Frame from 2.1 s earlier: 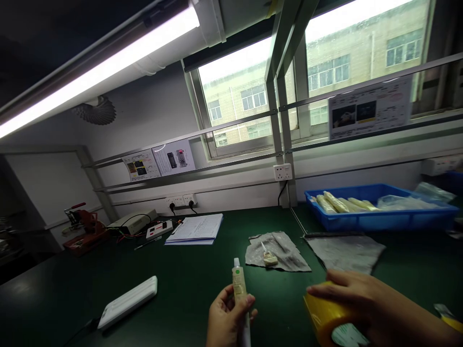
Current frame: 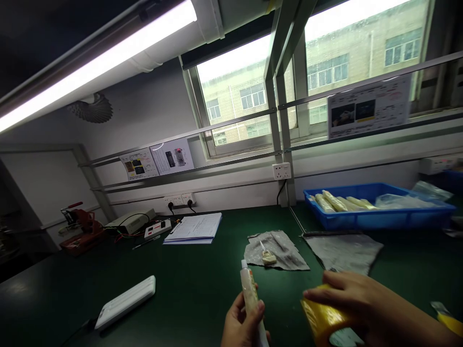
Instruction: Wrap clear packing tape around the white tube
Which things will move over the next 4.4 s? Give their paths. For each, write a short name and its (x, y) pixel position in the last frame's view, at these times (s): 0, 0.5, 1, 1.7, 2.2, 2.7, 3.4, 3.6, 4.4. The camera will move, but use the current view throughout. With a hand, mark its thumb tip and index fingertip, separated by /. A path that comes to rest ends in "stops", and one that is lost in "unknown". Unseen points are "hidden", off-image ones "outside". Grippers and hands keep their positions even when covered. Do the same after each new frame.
white tube with yellowish label: (252, 305) (259, 305) (259, 306) (257, 308) (264, 308) (268, 309) (266, 308) (263, 309) (266, 312)
yellowish roll of clear packing tape: (333, 323) (332, 319) (330, 323) (328, 326) (327, 326) (326, 325) (316, 329) (313, 331) (310, 334)
left hand: (261, 296)/(254, 291) (262, 299)/(257, 293) (257, 300)/(261, 289) (269, 305)/(262, 289) (271, 306)/(260, 299) (266, 302)/(269, 296) (262, 302)/(265, 297) (259, 300)/(265, 291) (274, 318)/(266, 304)
right hand: (338, 325)/(304, 298) (342, 321)/(305, 296) (332, 328)/(302, 301) (340, 325)/(299, 303) (332, 337)/(300, 306) (333, 332)/(299, 307) (320, 333)/(291, 308) (323, 330)/(291, 313) (315, 329)/(286, 310)

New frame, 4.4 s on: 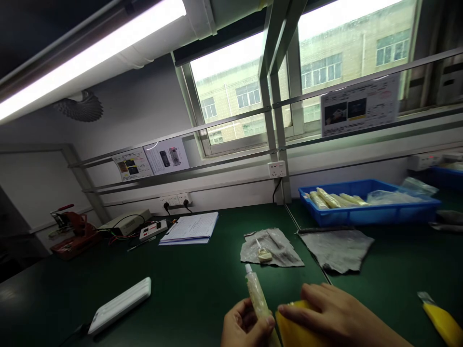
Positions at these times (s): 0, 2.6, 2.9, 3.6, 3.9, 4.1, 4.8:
white tube with yellowish label: (261, 309) (233, 303) (233, 302) (241, 302) (246, 304) stops
yellowish roll of clear packing tape: (304, 329) (327, 312) stops
left hand: (268, 314)/(262, 301) (241, 283)/(238, 282) (243, 290)/(239, 286) (241, 289)/(234, 285) (242, 287)/(243, 288) (242, 288)/(243, 285) (249, 289)/(251, 291)
right hand: (308, 323)/(280, 306) (339, 299)/(299, 282) (342, 300)/(298, 283) (341, 300)/(299, 282) (343, 299)/(298, 281) (343, 298)/(297, 282) (338, 303)/(296, 287)

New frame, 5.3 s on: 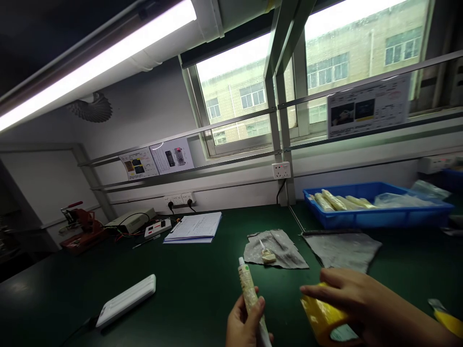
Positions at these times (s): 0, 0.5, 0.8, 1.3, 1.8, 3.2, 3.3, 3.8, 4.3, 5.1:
white tube with yellowish label: (252, 303) (259, 307) (258, 309) (255, 306) (262, 306) (260, 311) (260, 311) (260, 307) (262, 308) (268, 308)
yellowish roll of clear packing tape: (331, 318) (332, 318) (330, 321) (327, 322) (327, 321) (317, 329) (317, 329) (316, 330) stops
left hand: (260, 293)/(256, 292) (262, 297)/(258, 293) (257, 293)/(260, 289) (276, 312)/(258, 288) (273, 309)/(260, 296) (280, 318)/(267, 304) (279, 317)/(267, 304) (278, 321)/(268, 289) (279, 323)/(262, 297) (277, 322)/(271, 297)
right hand: (342, 312)/(300, 289) (346, 314)/(302, 293) (345, 317)/(301, 294) (335, 329)/(297, 299) (340, 322)/(299, 297) outside/(291, 306) (323, 346)/(291, 307) (326, 335)/(290, 307) (334, 338)/(289, 307) outside/(287, 306)

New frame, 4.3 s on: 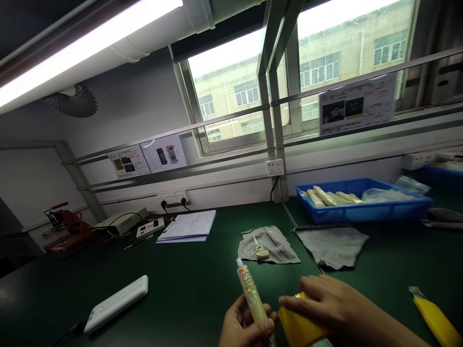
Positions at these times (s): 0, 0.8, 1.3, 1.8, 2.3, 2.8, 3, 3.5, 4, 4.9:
white tube with yellowish label: (255, 304) (260, 303) (255, 302) (253, 307) (245, 306) (222, 293) (217, 290) (223, 287) (228, 287) (223, 294)
yellowish roll of clear packing tape: (306, 323) (304, 324) (304, 325) (297, 317) (293, 317) (301, 305) (311, 302) (313, 303) (312, 303) (309, 307)
left hand: (271, 318)/(255, 293) (269, 318)/(264, 293) (265, 315)/(264, 292) (261, 300)/(260, 295) (257, 308)/(246, 292) (233, 295)/(225, 276) (229, 290)/(222, 272) (228, 285)/(225, 272) (227, 285)/(232, 279) (242, 295)/(232, 273)
right hand: (323, 329)/(280, 302) (308, 345)/(278, 301) (324, 320)/(277, 298) (314, 322)/(289, 290) (303, 322)/(285, 282) (314, 294)/(288, 275) (320, 290)/(288, 281) (325, 288)/(291, 280) (325, 285)/(290, 279) (318, 295)/(286, 290)

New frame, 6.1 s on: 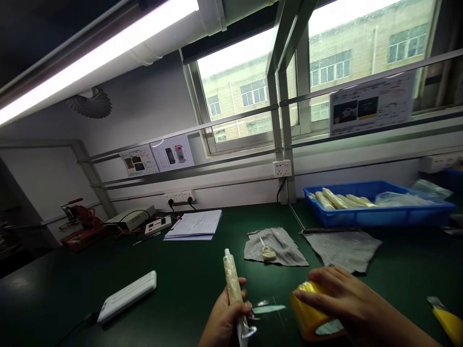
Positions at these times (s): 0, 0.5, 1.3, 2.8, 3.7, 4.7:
white tube with yellowish label: (235, 295) (234, 295) (242, 298) (247, 300) (250, 302) (254, 304)
yellowish roll of clear packing tape: (319, 312) (318, 312) (318, 311) (314, 318) (313, 323) (309, 318)
left hand: (250, 305)/(242, 280) (247, 298)/(240, 273) (250, 292)/(246, 289) (263, 304)/(252, 286) (262, 327)/(258, 284) (264, 307)/(251, 287)
right hand: (328, 300)/(294, 291) (327, 300)/(295, 291) (328, 300)/(295, 292) (331, 309)/(290, 303) (310, 322)/(287, 310) (314, 315)/(289, 304)

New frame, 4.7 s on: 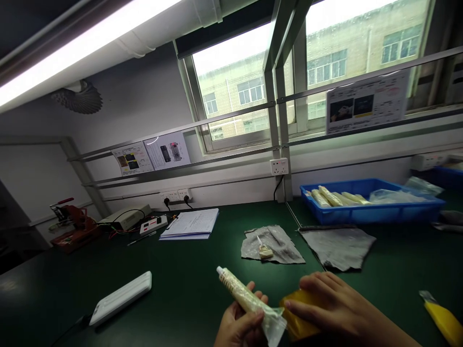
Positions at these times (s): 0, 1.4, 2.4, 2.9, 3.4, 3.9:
yellowish roll of clear packing tape: (307, 316) (306, 323) (307, 322) (303, 323) (298, 323) (295, 329)
left hand: (261, 307)/(248, 286) (256, 315)/(250, 280) (268, 313)/(237, 280) (262, 313)/(255, 295) (266, 336)/(255, 287) (257, 343)/(253, 288)
right hand: (311, 313)/(286, 303) (309, 321)/(285, 307) outside/(281, 295) (320, 325)/(285, 295) (319, 328)/(281, 302) (310, 324)/(280, 301)

